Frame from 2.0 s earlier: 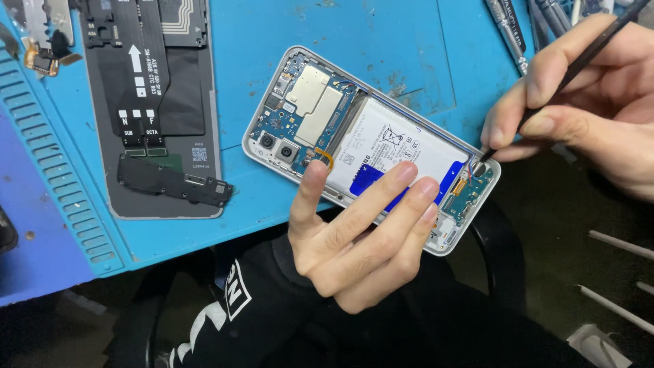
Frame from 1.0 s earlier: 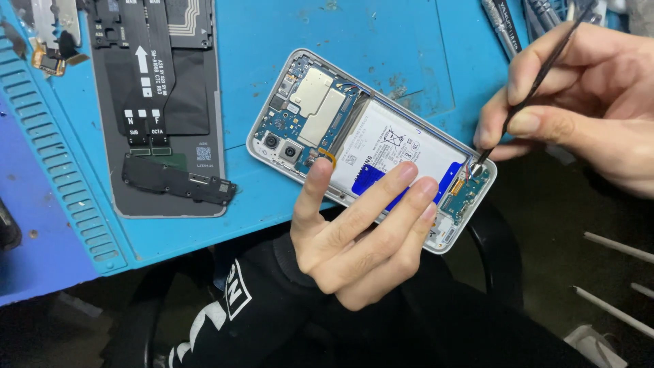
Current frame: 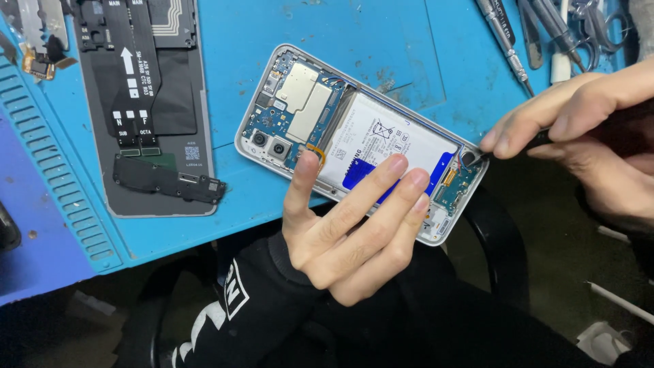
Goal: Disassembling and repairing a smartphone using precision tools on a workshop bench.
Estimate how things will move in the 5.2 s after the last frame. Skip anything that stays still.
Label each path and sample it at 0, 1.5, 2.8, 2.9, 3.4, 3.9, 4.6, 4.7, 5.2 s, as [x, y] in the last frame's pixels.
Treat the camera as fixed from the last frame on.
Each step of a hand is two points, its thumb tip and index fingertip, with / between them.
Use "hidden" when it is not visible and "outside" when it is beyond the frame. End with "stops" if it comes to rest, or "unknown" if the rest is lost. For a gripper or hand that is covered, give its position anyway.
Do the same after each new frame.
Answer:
black tweezers: [557, 133] [569, 76] [562, 195] [561, 193] [556, 144] [554, 132] [562, 119] [562, 119] [560, 124]
right hand: [550, 122]/[568, 119] [535, 111]/[546, 80] [509, 173]/[533, 177] [508, 172]/[536, 171] [532, 135]/[560, 124] [542, 128]/[566, 109] [544, 123]/[561, 101] stops

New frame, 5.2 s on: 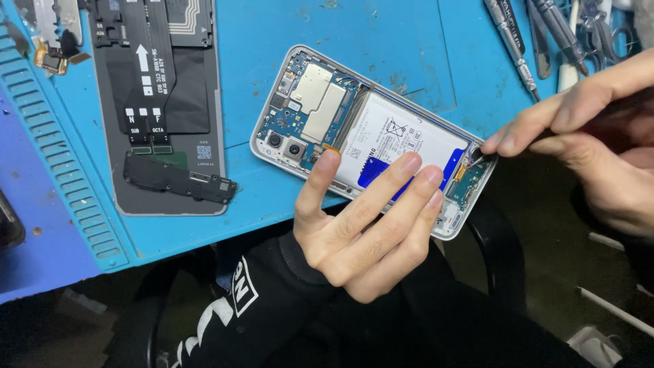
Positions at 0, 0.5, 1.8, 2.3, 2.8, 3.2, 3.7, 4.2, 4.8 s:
opened white smartphone with exposed battery: [374, 142] [374, 142] [422, 141] [428, 120] [421, 132] [427, 142] [423, 149] [422, 188] [459, 198]
black tweezers: [572, 125] [574, 115] [616, 131] [629, 106] outside outside [648, 57] outside outside
double-ended metal pry spudger: [515, 55] [515, 55] [515, 55] [515, 55] [515, 55] [515, 55] [515, 55] [515, 55] [529, 59]
left hand: [409, 210]/[427, 204] [410, 209]/[427, 206] [441, 208]/[466, 184] [493, 184]/[465, 195] [464, 188]/[374, 37] [431, 228]/[320, 100] [415, 224]/[316, 170] [352, 246]/[364, 247] [520, 300]/[579, 286]
right hand: [555, 125]/[573, 104] [551, 122]/[574, 94] [579, 149]/[572, 131] [568, 116]/[557, 96] outside [629, 87]/[639, 45] [622, 84]/[652, 25] outside/[642, 13] [549, 100]/[573, 84]

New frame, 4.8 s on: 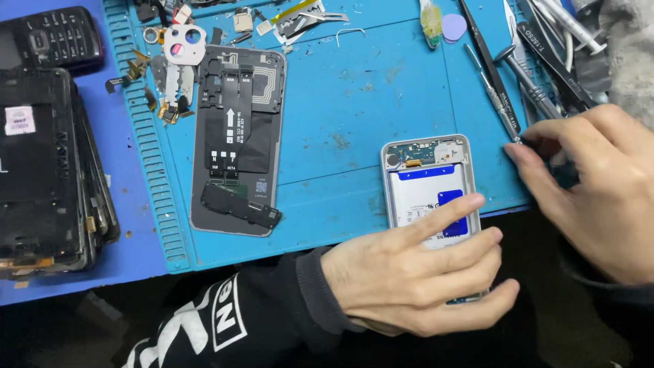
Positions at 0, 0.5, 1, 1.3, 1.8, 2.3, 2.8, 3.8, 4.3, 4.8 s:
opened white smartphone with exposed battery: [432, 218] [382, 216] [365, 203] [366, 194] [357, 187] [364, 185] [363, 188] [354, 187] [359, 189] [353, 190]
double-ended metal pry spudger: [505, 117] [589, 137] [442, 120] [430, 133] [428, 133] [441, 129] [426, 138] [439, 135] [473, 143] [474, 147]
left hand: [475, 304]/[520, 293] [417, 302]/[438, 284] [383, 244]/[397, 220] [358, 203]/[362, 183] [358, 169]/[348, 164] [353, 177]/[351, 176] [352, 200]/[355, 196] [350, 195]/[349, 182] [345, 202]/[346, 197] [343, 200]/[346, 188]
right hand: [513, 149]/[528, 139] [536, 144]/[544, 145] [506, 124]/[484, 119] [474, 151]/[471, 140] [469, 144]/[451, 159] [482, 140]/[469, 138] [472, 156]/[473, 141] [466, 143]/[458, 156] [482, 155]/[462, 157] [470, 163]/[452, 161]

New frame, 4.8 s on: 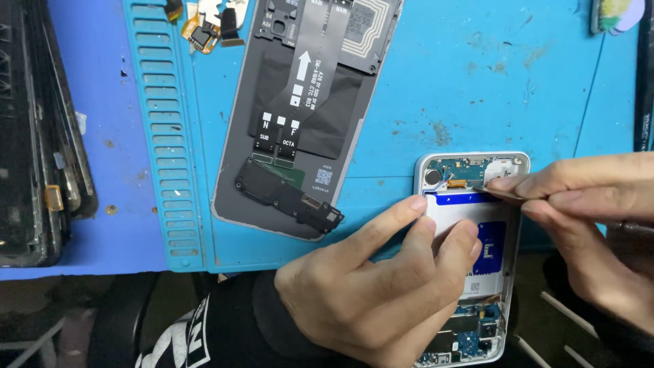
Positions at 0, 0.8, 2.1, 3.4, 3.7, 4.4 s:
opened white smartphone with exposed battery: [466, 257] [471, 257] [468, 258] [461, 252] [474, 260] [491, 269]
double-ended metal pry spudger: [593, 214] [565, 259] [566, 249] hidden [628, 203] [629, 189]
left hand: [444, 266]/[451, 248] [443, 264]/[446, 241] [443, 272]/[445, 244] [451, 261]/[462, 242] [456, 265]/[476, 248] [469, 271]/[496, 251]
right hand: [533, 204]/[505, 191] [549, 236]/[522, 222] [548, 227]/[517, 210] unknown

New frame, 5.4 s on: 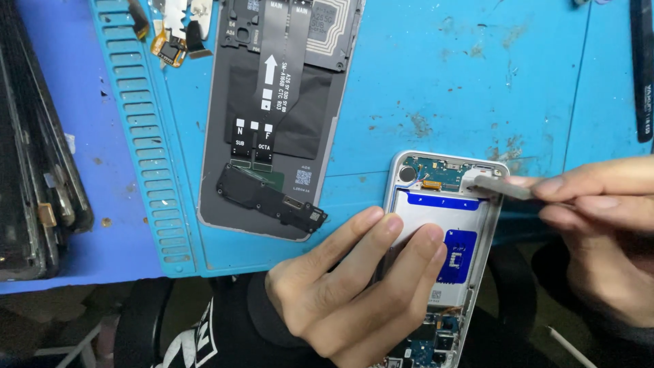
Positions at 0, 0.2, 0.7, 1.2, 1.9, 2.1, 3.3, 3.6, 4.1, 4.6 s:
opened white smartphone with exposed battery: [434, 266] [436, 268] [430, 268] [427, 269] [485, 252] [483, 254] [490, 268] [485, 266] [477, 266] [459, 248]
double-ended metal pry spudger: [593, 211] [589, 215] [578, 224] [576, 236] [601, 210] [594, 214] [599, 221] [606, 219] [590, 228] [577, 212]
left hand: [412, 264]/[431, 255] [411, 257]/[426, 256] [419, 266]/[431, 257] [420, 272]/[437, 264] [439, 256]/[460, 237] [434, 256]/[456, 236] [491, 210]/[540, 167] [462, 271]/[478, 259] [453, 265]/[477, 251] [440, 246]/[449, 245]
right hand: [562, 206]/[588, 194] [557, 206]/[577, 199] [557, 222]/[582, 201] [554, 246]/[566, 208] [601, 201]/[596, 183] [594, 202]/[600, 190] [574, 203]/[597, 214] [589, 209]/[612, 201] [576, 212]/[583, 208] [577, 206]/[572, 193]

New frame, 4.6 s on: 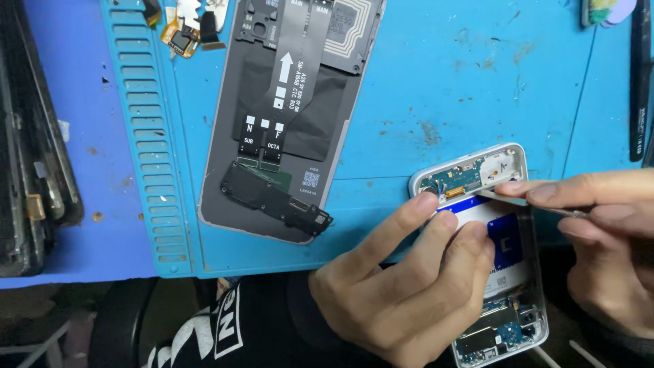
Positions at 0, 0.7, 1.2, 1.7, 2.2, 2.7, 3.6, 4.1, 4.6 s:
opened white smartphone with exposed battery: [480, 256] [460, 246] [462, 249] [465, 247] [465, 248] [473, 252] [482, 251] [478, 254] [473, 254]
double-ended metal pry spudger: [598, 218] [584, 204] [593, 210] [580, 250] [553, 272] [527, 271] [502, 282] stops
left hand: [460, 253]/[470, 252] [428, 246]/[445, 237] [432, 253]/[449, 242] [427, 252]/[446, 237] [424, 247]/[438, 243] [443, 263]/[455, 251] [456, 238]/[466, 227] [459, 230]/[459, 224] [452, 234]/[456, 217]
right hand: [598, 212]/[592, 198] [581, 189]/[553, 192] [567, 196]/[545, 189] [546, 250]/[535, 233] [556, 259]/[520, 229] [500, 252]/[509, 256] [493, 290]/[491, 260] [495, 288]/[488, 258] [493, 277]/[480, 252]

